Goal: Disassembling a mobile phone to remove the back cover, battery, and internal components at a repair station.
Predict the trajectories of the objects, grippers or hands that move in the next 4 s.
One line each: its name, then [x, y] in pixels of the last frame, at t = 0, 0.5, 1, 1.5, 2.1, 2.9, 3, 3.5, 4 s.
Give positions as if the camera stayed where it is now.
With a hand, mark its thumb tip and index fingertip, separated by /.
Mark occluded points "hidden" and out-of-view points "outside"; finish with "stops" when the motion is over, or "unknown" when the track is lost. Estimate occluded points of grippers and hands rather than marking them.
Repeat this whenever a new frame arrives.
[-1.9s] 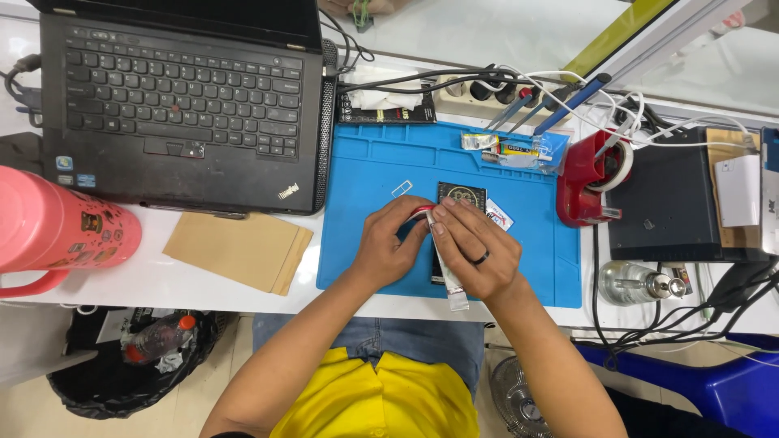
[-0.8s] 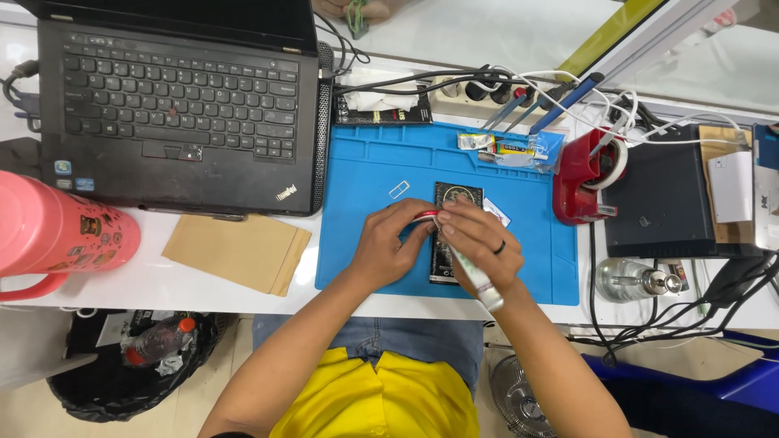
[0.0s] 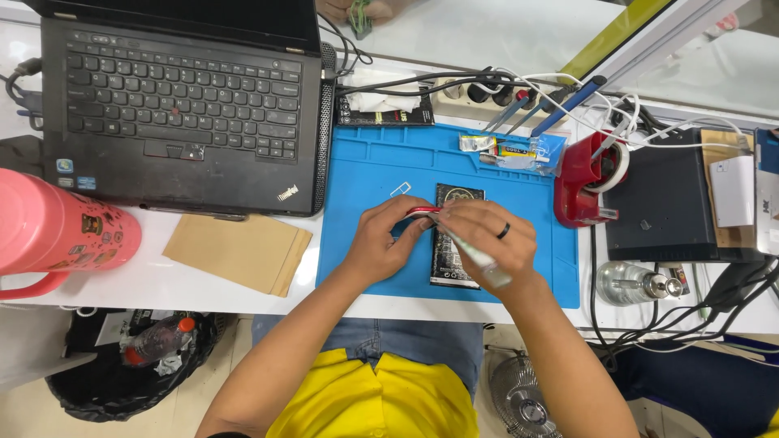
white-front smartphone body: [417, 218] [418, 226] [431, 216] [427, 221] [424, 223] [432, 220] [432, 220] [430, 220] [420, 200]
red phone back cover: [422, 209] [423, 217] [440, 202] [430, 217] [427, 219] [432, 213] [432, 213] [430, 215] [422, 194]
flat metal pry tool: [476, 253] [486, 233] [475, 295] [490, 210] [480, 222] [520, 214] [492, 209] [455, 222] [510, 236]
left hand: [427, 217]/[434, 212] [433, 222]/[438, 217] [426, 214]/[433, 204] [428, 223]/[435, 215] [433, 221]/[439, 213] [430, 222]/[436, 212] [427, 227]/[431, 215] [425, 222]/[426, 212] [400, 206]/[386, 168]
right hand: [440, 224]/[437, 224] [451, 218]/[441, 216] [455, 258]/[444, 255] [458, 213]/[450, 205] [450, 219]/[441, 216] [484, 199]/[472, 200] [480, 204]/[462, 211] [450, 220]/[438, 207] [462, 219]/[467, 214]

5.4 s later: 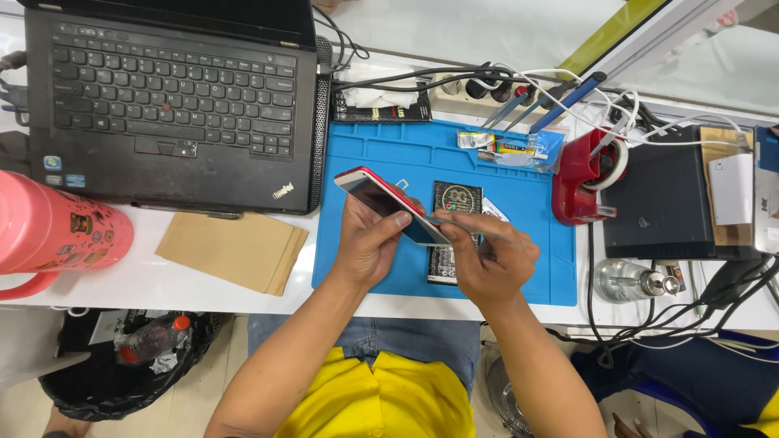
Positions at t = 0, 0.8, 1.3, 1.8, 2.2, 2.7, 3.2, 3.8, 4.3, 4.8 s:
red phone back cover: [397, 196] [391, 196] [392, 200] [393, 192] [390, 193] [393, 203] [393, 200] [387, 198] [385, 200] [410, 206]
flat metal pry tool: [477, 226] [436, 289] [494, 232] [453, 210] [431, 244] [493, 235] [488, 232] [449, 274] [459, 292] [489, 208]
left hand: [412, 219]/[382, 190] [411, 222]/[379, 205] [418, 226]/[387, 205] [404, 214]/[378, 181] [403, 213]/[379, 187] [419, 231]/[386, 205] [416, 226]/[383, 200] [409, 224]/[378, 198] [414, 228]/[385, 212] [407, 211]/[397, 198]
right hand: [452, 223]/[459, 219] [427, 250]/[423, 250] [458, 227]/[464, 223] [425, 208]/[427, 208] [412, 217]/[415, 218] [449, 229]/[457, 221] [443, 226]/[454, 218] [420, 236]/[419, 232] [428, 242]/[430, 234] [446, 205]/[446, 196]

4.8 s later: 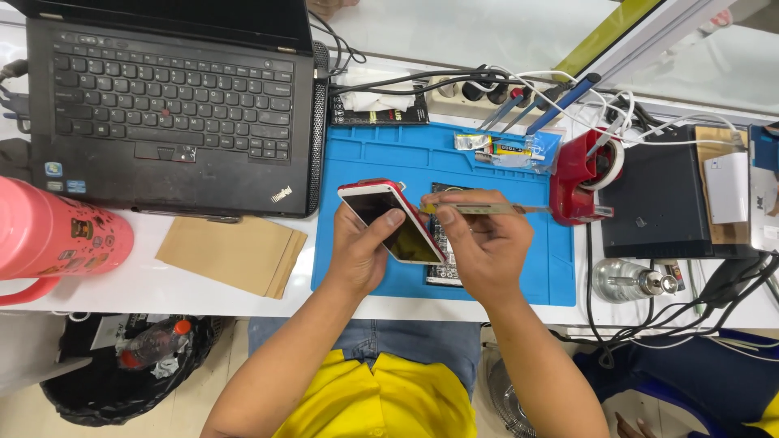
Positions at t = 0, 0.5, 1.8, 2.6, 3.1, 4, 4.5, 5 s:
white-front smartphone body: [391, 223] [394, 217] [401, 220] [408, 228] [405, 226] [408, 225] [393, 214] [383, 207]
red phone back cover: [408, 208] [392, 192] [402, 203] [408, 219] [406, 215] [409, 218] [404, 199] [389, 200]
flat metal pry tool: [486, 209] [479, 197] [451, 260] [455, 215] [443, 240] [450, 246] [431, 229] [433, 221]
left hand: [404, 213]/[395, 200] [414, 209]/[404, 198] [428, 213]/[421, 202] [427, 231]/[429, 220] [427, 226]/[429, 218] [420, 230]/[422, 221] [367, 189]/[379, 176] [386, 201]/[365, 148]
right hand: [443, 206]/[442, 198] [442, 191]/[440, 184] [428, 224]/[424, 220] [437, 218]/[428, 216] [426, 221]/[423, 227] [428, 230]/[422, 228] [413, 238]/[415, 218] [416, 241]/[422, 210]

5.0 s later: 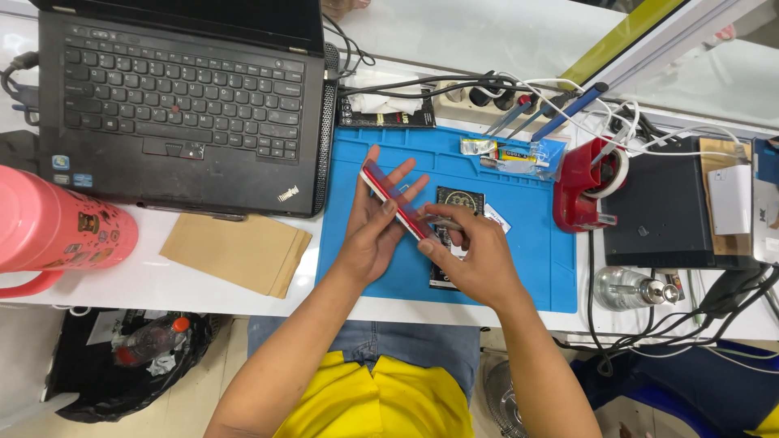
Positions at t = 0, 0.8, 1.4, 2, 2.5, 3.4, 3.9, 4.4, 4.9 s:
white-front smartphone body: [392, 208] [391, 217] [389, 216] [369, 197] [372, 203] [368, 217] [397, 221] [370, 191] [372, 198]
red phone back cover: [399, 201] [402, 204] [426, 184] [475, 181] [516, 215] stops
flat metal pry tool: [444, 223] [439, 263] [474, 220] [541, 207] [564, 233] [553, 249] stops
left hand: [396, 201]/[376, 149] [391, 212]/[368, 147] [366, 199]/[378, 162] [349, 184]/[345, 146] [361, 215]/[324, 172] [365, 233]/[312, 193] [420, 259]/[359, 225] [371, 196]/[368, 177] [371, 202]/[369, 185]
right hand: [424, 243]/[430, 213] [434, 233]/[435, 232] [472, 202]/[466, 215] [524, 198]/[513, 227] [553, 237]/[550, 253] [542, 248]/[551, 241] [399, 220]/[400, 220] [431, 186]/[434, 174] [409, 196]/[407, 187]

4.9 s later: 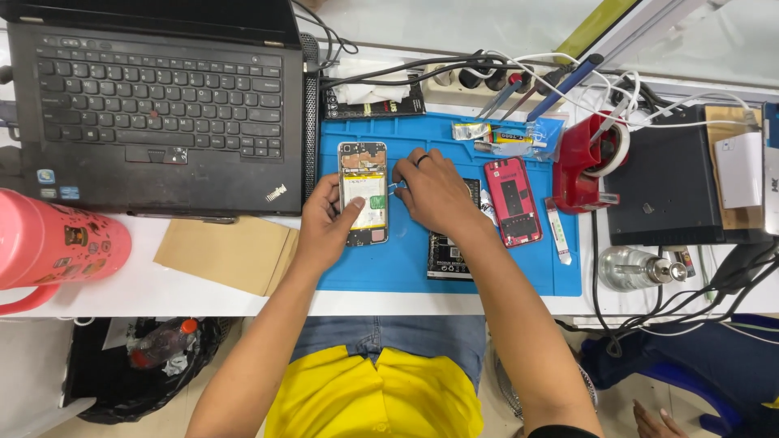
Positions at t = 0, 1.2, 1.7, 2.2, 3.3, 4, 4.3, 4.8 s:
white-front smartphone body: [363, 193] [370, 201] [375, 201] [370, 204] [381, 211] stops
small SIM card tray: [396, 186] [410, 163] [404, 148] stops
left hand: [363, 198]/[359, 180] [369, 207]/[368, 190] [375, 211]/[371, 186] [372, 213]/[347, 184] [351, 213]/[353, 191] [350, 219]/[357, 205] stops
right hand: [403, 188]/[400, 179] [420, 163]/[414, 159] [416, 149]/[416, 146] [487, 212]/[480, 208] [507, 219]/[502, 215] [507, 219]/[502, 217] [506, 220]/[498, 218] [508, 211]/[502, 209]

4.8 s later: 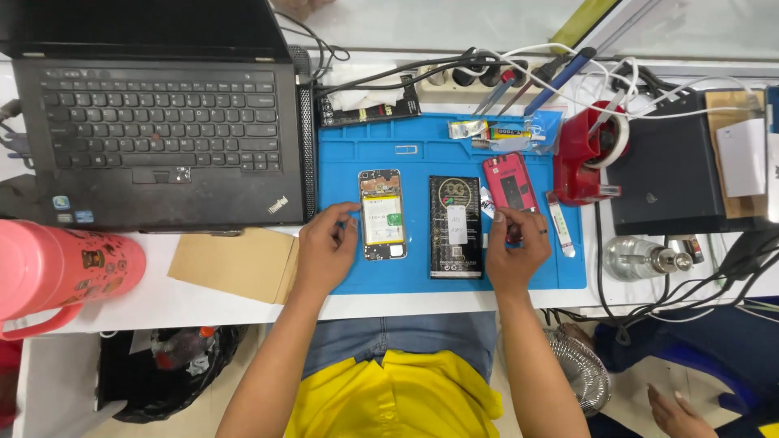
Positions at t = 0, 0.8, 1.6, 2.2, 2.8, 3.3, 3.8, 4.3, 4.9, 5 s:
left hand: [347, 222]/[357, 209] [352, 226]/[357, 205] [355, 231]/[361, 207] [353, 231]/[362, 201] [362, 235]/[364, 208] [357, 232]/[362, 206] stops
right hand: [504, 212]/[499, 210] [506, 217]/[499, 216] [402, 257]/[403, 229] [443, 245]/[427, 225] [508, 235]/[501, 230] stops

